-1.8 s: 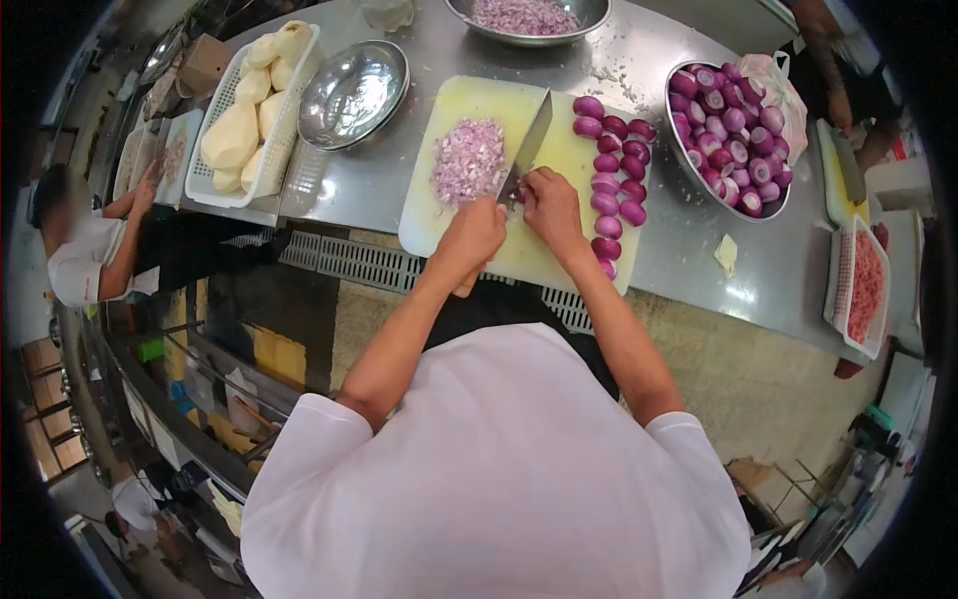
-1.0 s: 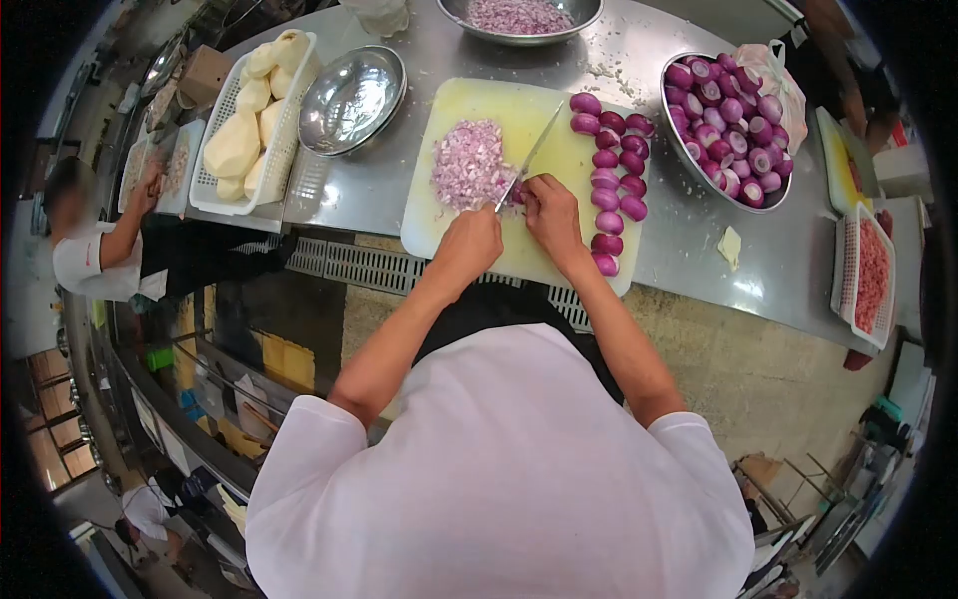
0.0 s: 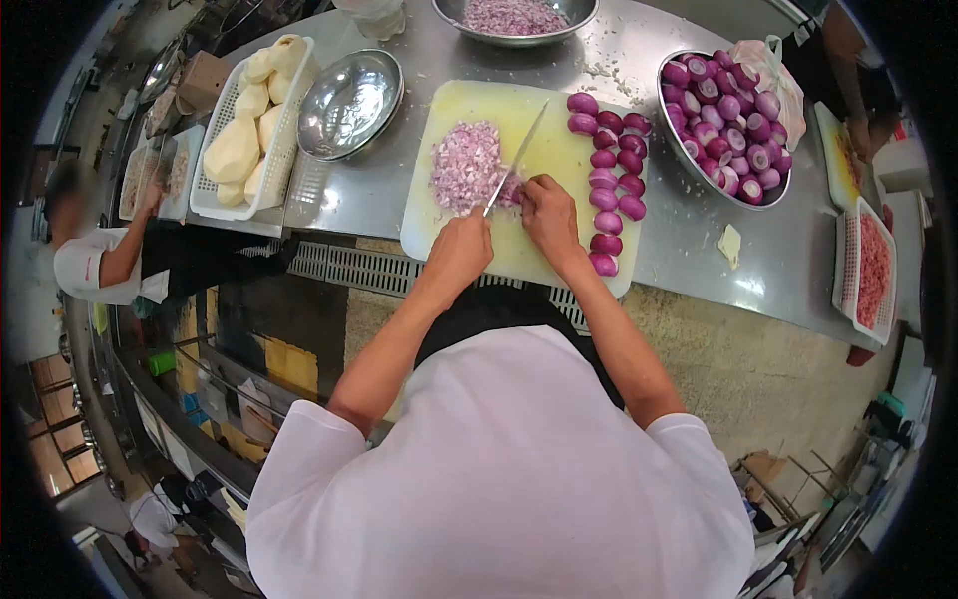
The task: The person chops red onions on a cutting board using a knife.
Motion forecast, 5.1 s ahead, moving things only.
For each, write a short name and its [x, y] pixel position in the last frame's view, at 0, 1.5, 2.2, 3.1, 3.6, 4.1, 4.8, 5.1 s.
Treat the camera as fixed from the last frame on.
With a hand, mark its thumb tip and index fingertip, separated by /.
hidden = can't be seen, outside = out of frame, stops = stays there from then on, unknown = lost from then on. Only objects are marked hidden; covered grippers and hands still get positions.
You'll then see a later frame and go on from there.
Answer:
kitchen knife: [512, 165] [515, 163] [532, 155] [474, 171] [460, 179] [491, 175] stops
red onion half: [603, 264] [603, 264] [603, 264] [565, 256] [509, 198] stops
left hand: [488, 222]/[480, 225] [499, 214]/[489, 228] [517, 206]/[507, 221] [459, 220]/[454, 229] [447, 234]/[440, 246] [483, 230]/[481, 234] [485, 231]/[483, 243] [489, 230]/[486, 243]
right hand: [527, 196]/[523, 192] [528, 203]/[523, 197] [537, 206]/[533, 201] [575, 268]/[581, 252] [524, 203]/[528, 190] [518, 196]/[512, 189] stops

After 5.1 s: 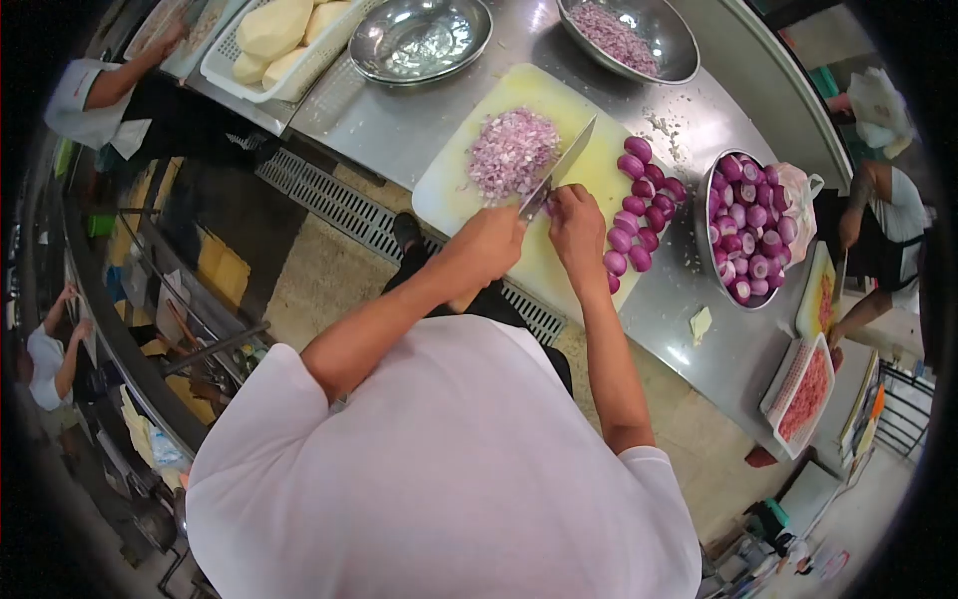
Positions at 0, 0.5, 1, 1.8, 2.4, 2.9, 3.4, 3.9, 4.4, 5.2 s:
kitchen knife: [554, 175] [562, 173] [566, 196] [567, 212] [567, 218] [569, 210] [564, 199] [569, 201] [575, 197] [574, 188]
red onion half: [549, 204] [550, 208] [555, 209] [561, 214] [563, 218] [561, 217] [554, 214] stops
left hand: [524, 226]/[512, 236] [535, 216]/[521, 223] [513, 235]/[505, 232] [508, 252]/[498, 249] [501, 254]/[496, 250] [511, 245]/[500, 242] [513, 240]/[503, 238] [517, 238]/[506, 238] [528, 234]/[516, 236] [536, 225]/[522, 228]
right hand: [559, 208]/[557, 196] [561, 209]/[560, 201] [563, 214]/[565, 203] [565, 222]/[568, 216] [567, 222]/[570, 217] [568, 225]/[570, 220] [565, 221]/[565, 213] [566, 218]/[564, 213] [567, 223]/[567, 215] [561, 227]/[559, 222]

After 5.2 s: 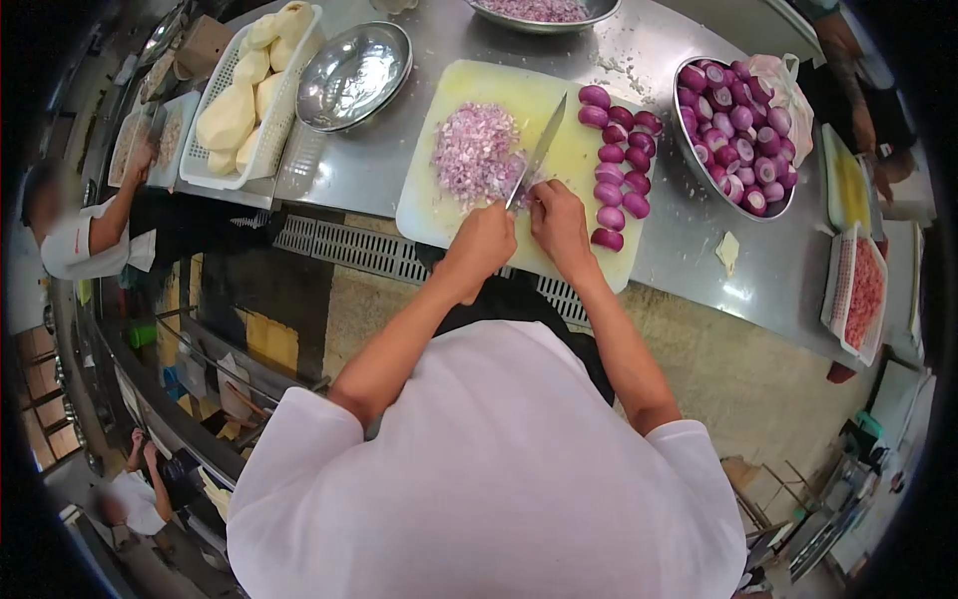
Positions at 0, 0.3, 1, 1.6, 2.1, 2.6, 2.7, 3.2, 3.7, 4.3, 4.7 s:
kitchen knife: [534, 160] [537, 156] [543, 160] [535, 186] [512, 195] [493, 149] [503, 155] [510, 158] [511, 157] [519, 161] [530, 156]
dark red onion half: [606, 238] [606, 238] [606, 238] [603, 234] [597, 240] [522, 187] [516, 182] [518, 178] [521, 178] [524, 180] [527, 185]
left hand: [510, 209]/[500, 217] [515, 208]/[504, 216] [523, 209]/[513, 224] [499, 242]/[488, 247] [470, 239]/[459, 243] [464, 214]/[459, 217] [476, 211]/[469, 213] [489, 210]/[483, 217] [494, 215]/[485, 228] [500, 216]/[494, 227] [508, 212]/[496, 226]
right hand: [539, 202]/[535, 198] [539, 204]/[536, 198] [543, 203]/[541, 198] [608, 222]/[607, 214] [608, 254]/[610, 238] [534, 195]/[531, 184] [529, 187]/[523, 178] [530, 186]/[522, 176] [533, 186]/[525, 180] [537, 189]/[530, 180] [540, 190]/[534, 182]

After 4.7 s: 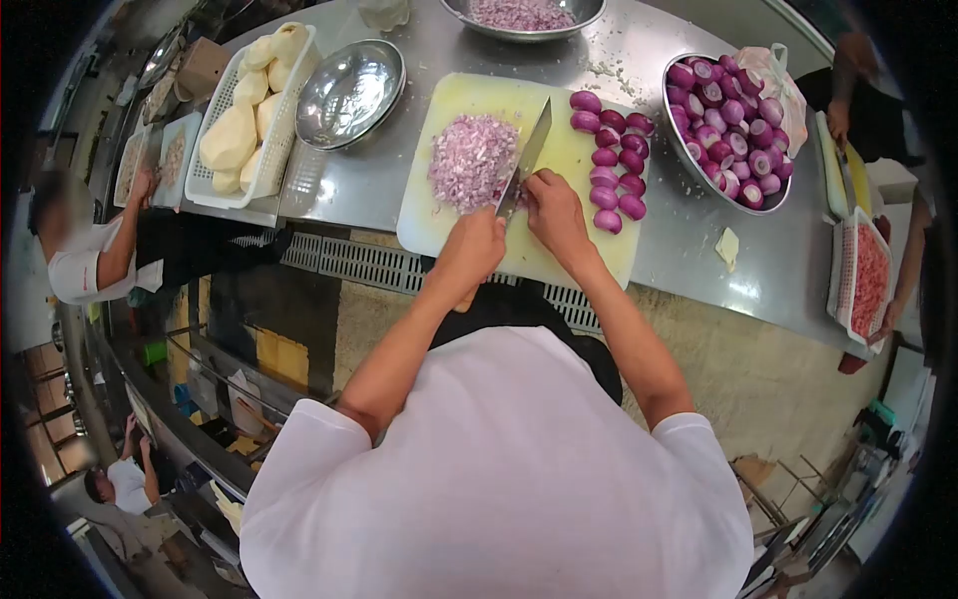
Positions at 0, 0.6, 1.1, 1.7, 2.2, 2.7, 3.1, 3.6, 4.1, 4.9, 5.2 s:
kitchen knife: [522, 165] [507, 165] [524, 174] [530, 177] [513, 174] [528, 174] [537, 172] [543, 173] [529, 166] [485, 185] [516, 261]
left hand: [503, 221]/[493, 235] [483, 221]/[476, 225] [496, 228]/[487, 229] [499, 233]/[491, 237] [489, 231]/[482, 233] [502, 227]/[494, 236] [515, 222]/[505, 233] [524, 226]/[515, 234] [506, 226]/[498, 232] [453, 235]/[445, 242] [468, 296]/[457, 295]
right hand: [535, 197]/[528, 190] [531, 199]/[527, 193] [531, 195]/[529, 191] [539, 196]/[537, 193] [546, 198]/[538, 192] [539, 209]/[537, 204] [544, 213]/[540, 209] [559, 220]/[558, 217] [636, 230]/[637, 224] [622, 229]/[622, 216] [614, 231]/[614, 214]

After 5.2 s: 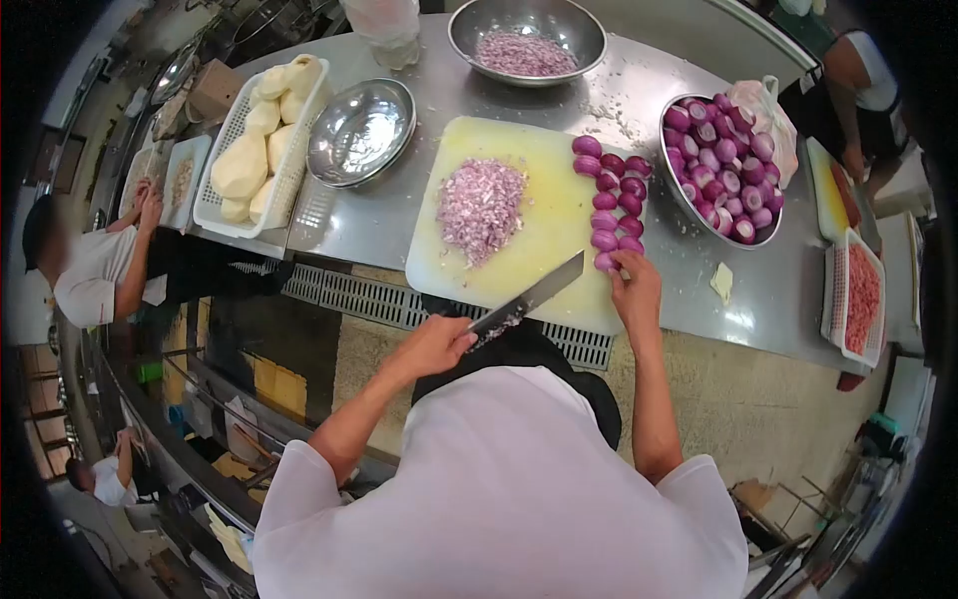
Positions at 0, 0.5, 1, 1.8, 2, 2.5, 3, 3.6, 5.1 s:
kitchen knife: [521, 302] [515, 217] [520, 222] [529, 216] stops
red onion half: [606, 262] [530, 243] stops
left hand: [475, 335]/[464, 334] [487, 266]/[476, 269] [497, 273]/[492, 274] [505, 270]/[498, 277] [507, 265]/[496, 276] [514, 259]/[504, 267] [510, 269]/[501, 268] [516, 262]/[508, 267] [510, 267]/[501, 273]
right hand: [613, 272]/[614, 256] [538, 247]/[534, 240] [542, 243]/[530, 231] [541, 241]/[536, 233] [542, 244]/[538, 237] stops

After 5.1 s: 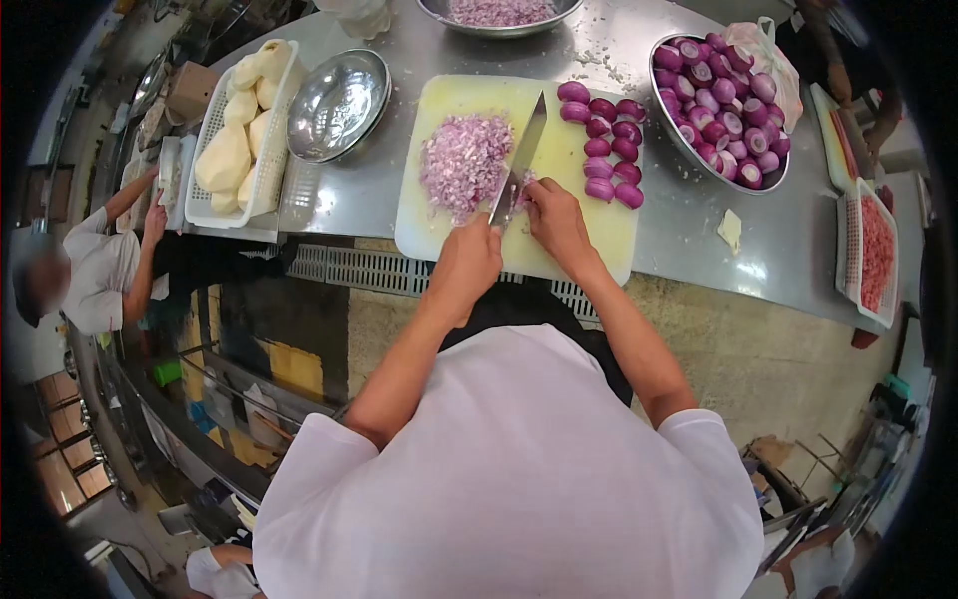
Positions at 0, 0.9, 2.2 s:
kitchen knife: [518, 166] [528, 181] [493, 157]
red onion half: [599, 189] [599, 189] [512, 188]
left hand: [498, 224]/[489, 231] [501, 234]/[494, 241] [478, 214]/[469, 216]
right hand: [533, 203]/[529, 194] [566, 203]/[565, 200] [522, 189]/[517, 181]

